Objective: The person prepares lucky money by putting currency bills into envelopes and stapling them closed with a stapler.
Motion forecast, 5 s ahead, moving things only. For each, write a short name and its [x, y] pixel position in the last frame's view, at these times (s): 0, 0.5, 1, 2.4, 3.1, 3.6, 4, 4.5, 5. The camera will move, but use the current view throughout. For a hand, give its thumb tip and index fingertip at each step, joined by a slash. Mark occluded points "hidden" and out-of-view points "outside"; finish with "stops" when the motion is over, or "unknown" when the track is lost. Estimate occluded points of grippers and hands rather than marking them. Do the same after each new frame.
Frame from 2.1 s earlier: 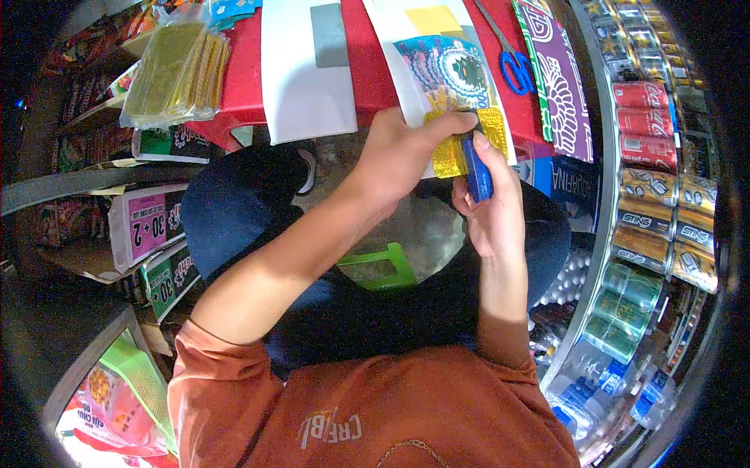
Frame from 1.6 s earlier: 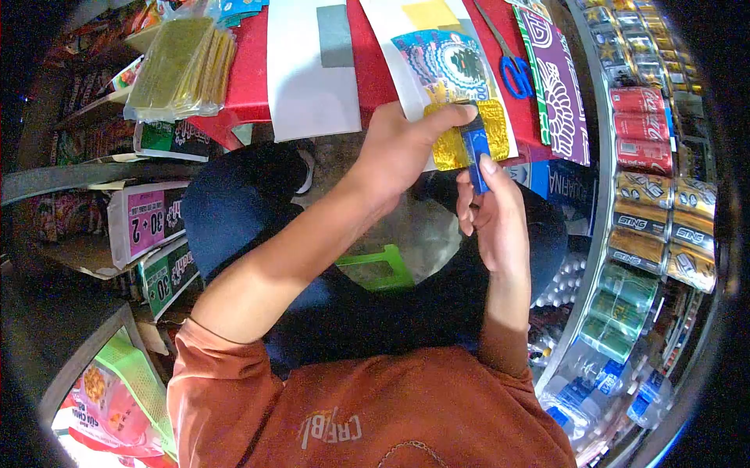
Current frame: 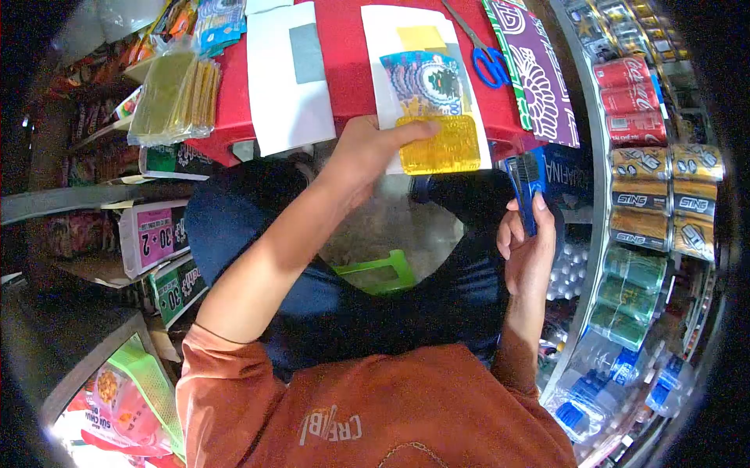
blue stapler: [526, 192] [549, 191] [572, 186] [399, 22] [390, 25] [390, 28] [416, 24] [402, 25] [401, 26]
white envelope with banknote and gold foil: [427, 89] [476, 27] [461, 76] [403, 62] [398, 65] [419, 68] [423, 66] [412, 65] [410, 66]
left hand: [435, 128]/[430, 125] [457, 74]/[435, 61] [371, 76]/[396, 46] [362, 92]/[360, 60] [364, 93]/[358, 55] [378, 88]/[372, 55] [393, 81]/[384, 47] [379, 90]/[366, 52] [378, 91]/[367, 52]
right hand: [542, 195]/[512, 203] [566, 198]/[535, 200] [584, 196]/[554, 187] [398, 26]/[399, 15] [392, 30]/[393, 14] [398, 34]/[397, 16] [415, 30]/[420, 21] [400, 36]/[403, 19] [399, 37]/[403, 19]

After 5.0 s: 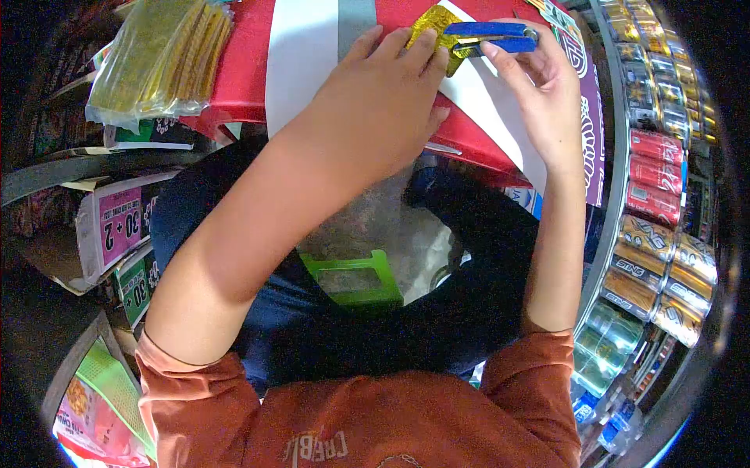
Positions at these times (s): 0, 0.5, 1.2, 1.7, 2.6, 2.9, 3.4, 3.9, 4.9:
blue stapler: [492, 37] [494, 39] [488, 40] [488, 38] [528, 40] [532, 42] [590, 77] [696, 169] [618, 119]
white envelope with banknote and gold foil: [492, 91] [494, 92] [492, 95] [494, 97] [506, 100] [510, 100] [508, 110] [593, 130] outside
left hand: [444, 108]/[441, 52] [446, 107]/[443, 56] [444, 102]/[447, 58] [447, 104]/[453, 55] [459, 101]/[457, 53] [455, 110]/[460, 56] [422, 132]/[465, 73] [491, 110]/[502, 78] [549, 30]/outside
right hand: [487, 50]/[496, 29] [492, 50]/[496, 29] [493, 53]/[502, 39] [494, 48]/[507, 36] [530, 44]/[533, 31] [542, 45]/[541, 35] [612, 47]/[584, 45] unknown

